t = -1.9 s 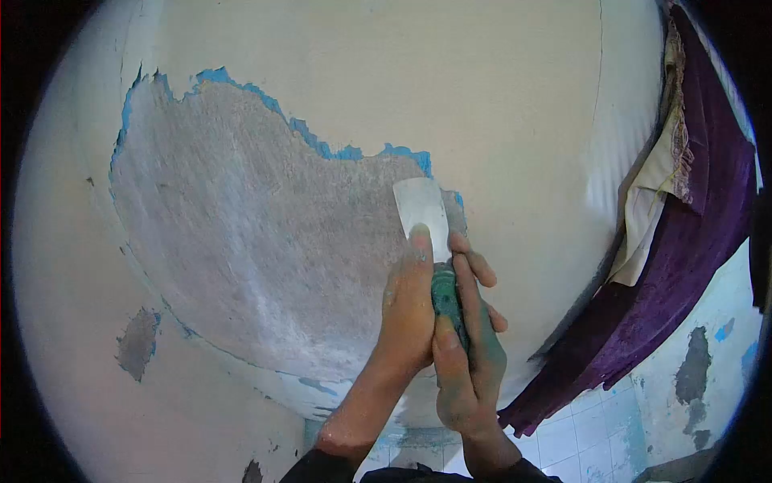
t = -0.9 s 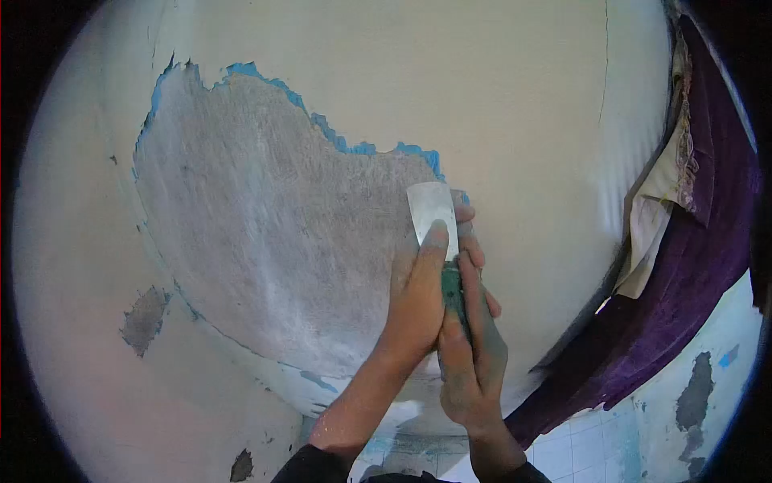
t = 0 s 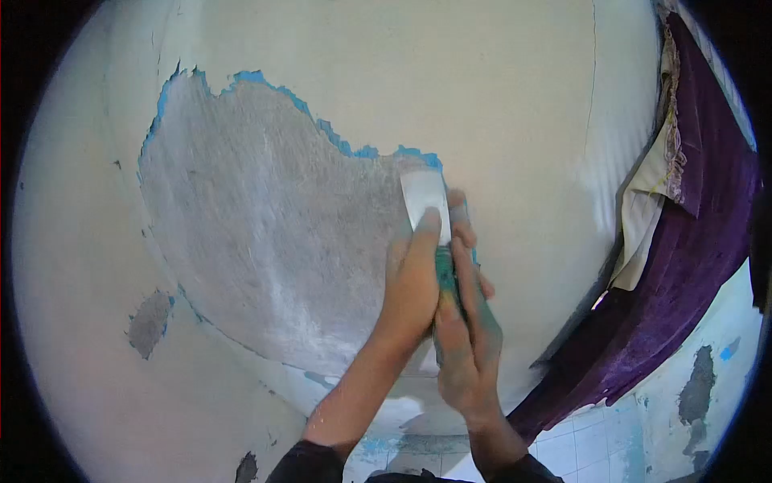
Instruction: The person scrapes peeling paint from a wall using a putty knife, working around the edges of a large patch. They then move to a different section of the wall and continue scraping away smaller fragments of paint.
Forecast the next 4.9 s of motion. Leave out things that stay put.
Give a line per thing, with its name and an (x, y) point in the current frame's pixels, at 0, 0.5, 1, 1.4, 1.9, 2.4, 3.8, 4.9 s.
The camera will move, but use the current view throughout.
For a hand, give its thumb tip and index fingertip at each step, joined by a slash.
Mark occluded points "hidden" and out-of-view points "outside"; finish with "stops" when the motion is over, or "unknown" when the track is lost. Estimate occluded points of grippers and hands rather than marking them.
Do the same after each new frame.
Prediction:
putty knife with green handle: (442, 246) (439, 232) (436, 234) (436, 251) (429, 246) (420, 245) (388, 220) (395, 213)
left hand: (434, 215)/(461, 208) (430, 195)/(460, 187) (427, 193)/(459, 186) (426, 203)/(456, 195) (422, 203)/(453, 198) (413, 201)/(446, 194) (376, 176)/(418, 170) (387, 174)/(430, 173)
right hand: (451, 308)/(462, 249) (447, 305)/(459, 252) (444, 299)/(459, 246) (441, 307)/(451, 253) (432, 303)/(449, 241) (422, 306)/(442, 247) (392, 291)/(412, 231) (400, 286)/(420, 221)

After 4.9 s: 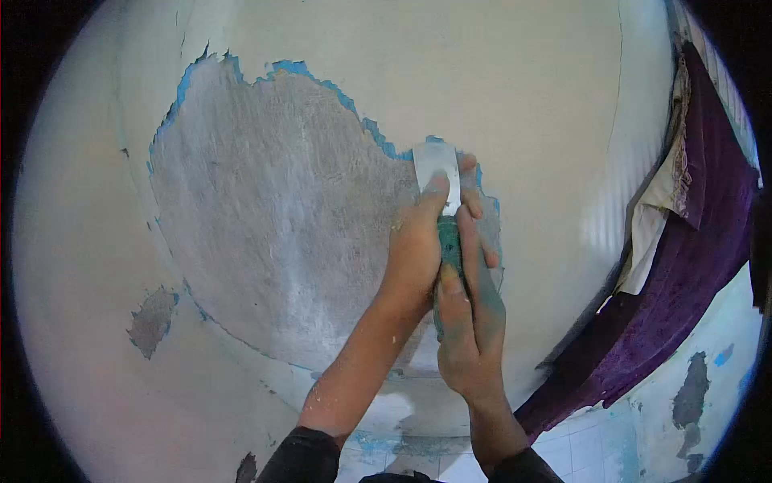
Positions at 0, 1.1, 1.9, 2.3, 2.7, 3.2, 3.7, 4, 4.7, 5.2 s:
putty knife with green handle: (446, 217) (412, 257) (439, 254) (430, 246) (428, 245) (425, 224) (436, 206) (441, 219) (446, 218) (444, 225)
left hand: (441, 179)/(474, 181) (386, 272)/(423, 264) (429, 246)/(450, 269) (417, 221)/(449, 244) (416, 215)/(443, 249) (413, 195)/(439, 222) (423, 190)/(452, 218) (432, 196)/(452, 215) (433, 199)/(458, 220) (439, 196)/(456, 215)
right hand: (457, 287)/(469, 226) (413, 283)/(439, 241) (442, 270)/(456, 230) (426, 308)/(447, 256) (438, 287)/(448, 235) (434, 265)/(440, 224) (446, 268)/(451, 224) (451, 263)/(450, 228) (460, 273)/(463, 225) (459, 272)/(460, 233)

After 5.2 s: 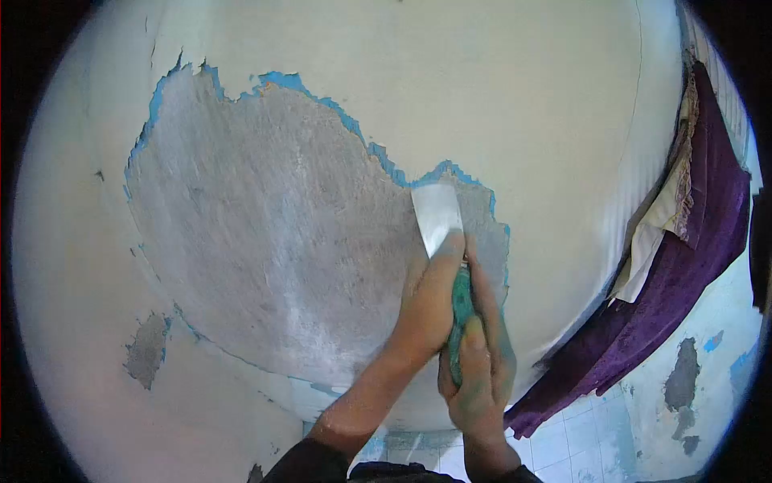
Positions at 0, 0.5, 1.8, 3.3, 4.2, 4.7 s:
putty knife with green handle: (462, 264) (450, 275) (454, 279) (456, 274) (435, 287) (442, 279)
left hand: (456, 234)/(471, 250) (443, 237)/(463, 255) (450, 237)/(468, 254) (452, 238)/(477, 263) (416, 270)/(464, 276) (424, 269)/(471, 273)
right hand: (484, 322)/(476, 270) (476, 315)/(472, 257) (469, 336)/(477, 275) (461, 319)/(476, 267) (433, 318)/(461, 269) (441, 320)/(467, 268)

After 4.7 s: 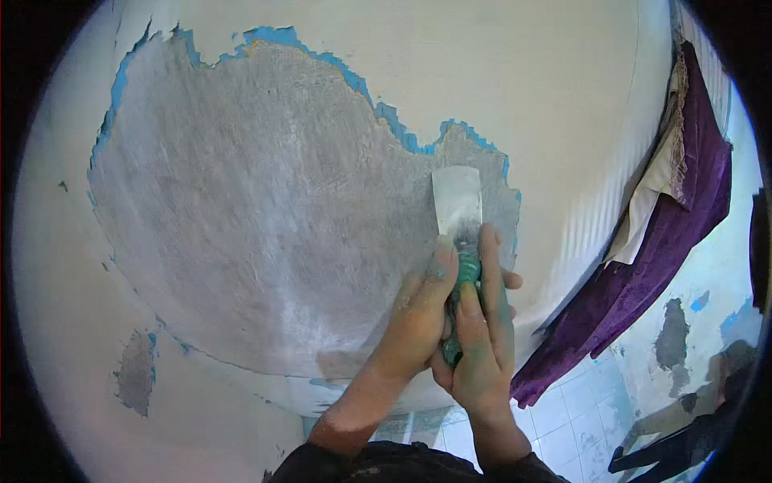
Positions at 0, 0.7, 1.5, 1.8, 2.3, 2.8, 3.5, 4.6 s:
putty knife with green handle: (466, 251) (475, 227) (486, 219) (482, 225) (470, 258) (463, 231) (464, 233) (464, 213)
left hand: (447, 241)/(490, 243) (449, 248)/(482, 266) (458, 237)/(487, 266) (455, 241)/(484, 271) (448, 262)/(478, 274) (438, 246)/(480, 266) (443, 241)/(470, 251) (436, 237)/(470, 246)
right hand: (474, 297)/(489, 237) (488, 270)/(488, 217) (503, 264)/(500, 207) (490, 277)/(493, 218) (460, 315)/(497, 250) (473, 304)/(491, 233) (467, 312)/(484, 244) (464, 294)/(491, 224)

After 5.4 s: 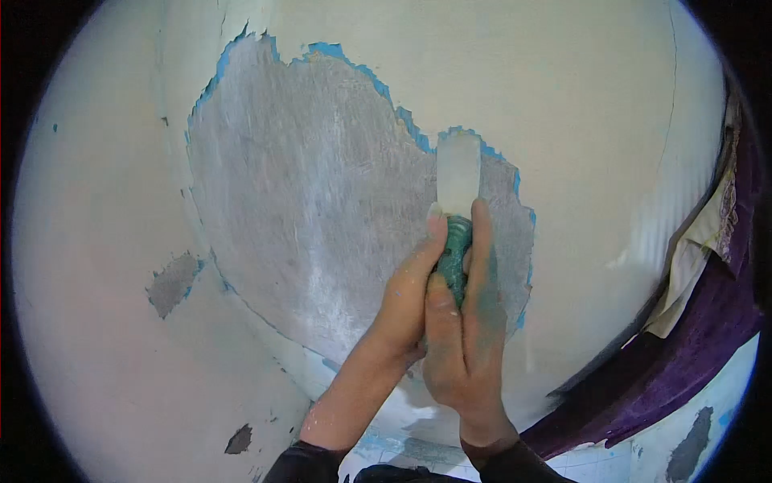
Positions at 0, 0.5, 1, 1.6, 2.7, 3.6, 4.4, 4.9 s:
putty knife with green handle: (457, 217) (451, 193) (441, 234) (446, 220) (434, 243) (426, 225) (434, 225) (429, 211)
left hand: (431, 230)/(471, 254) (424, 198)/(464, 221) (417, 236)/(451, 259) (421, 215)/(461, 250) (410, 234)/(454, 260) (410, 225)/(450, 252) (413, 211)/(459, 245) (410, 215)/(452, 244)
right hand: (443, 298)/(483, 228) (435, 273)/(484, 202) (414, 306)/(465, 246) (427, 291)/(471, 231) (417, 311)/(455, 250) (410, 301)/(453, 233) (421, 298)/(461, 230) (415, 293)/(457, 227)

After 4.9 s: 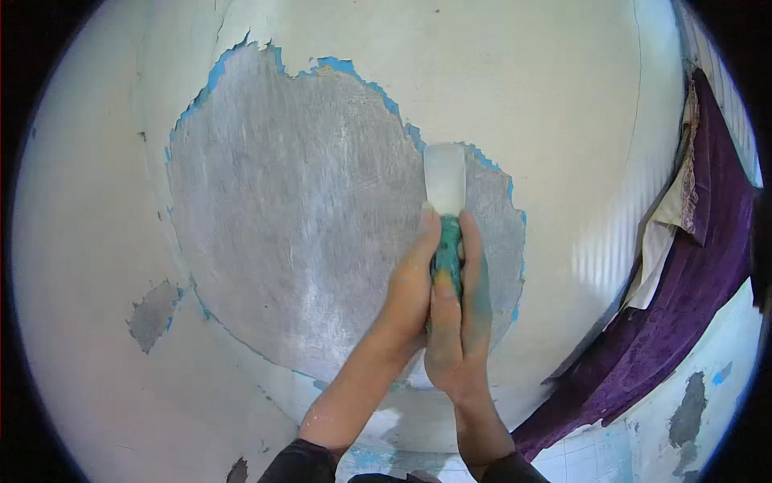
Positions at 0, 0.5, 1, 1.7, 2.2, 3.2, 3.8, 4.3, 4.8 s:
putty knife with green handle: (448, 217) (441, 221) (436, 198) (474, 320) (506, 330) (528, 307) stops
left hand: (429, 222)/(464, 247) (420, 217)/(461, 243) (413, 199)/(460, 224) (465, 312)/(473, 329) (502, 304)/(513, 320) (525, 278)/(527, 290) (533, 278)/(533, 290) (527, 276)/(531, 286) (528, 282)/(530, 290)
right hand: (452, 290)/(474, 230) (447, 290)/(468, 226) (444, 275)/(457, 220) (474, 349)/(476, 321) (514, 348)/(489, 344) (543, 328)/(511, 327) (542, 330)/(511, 320) (538, 334)/(508, 330) (542, 335)/(511, 338)

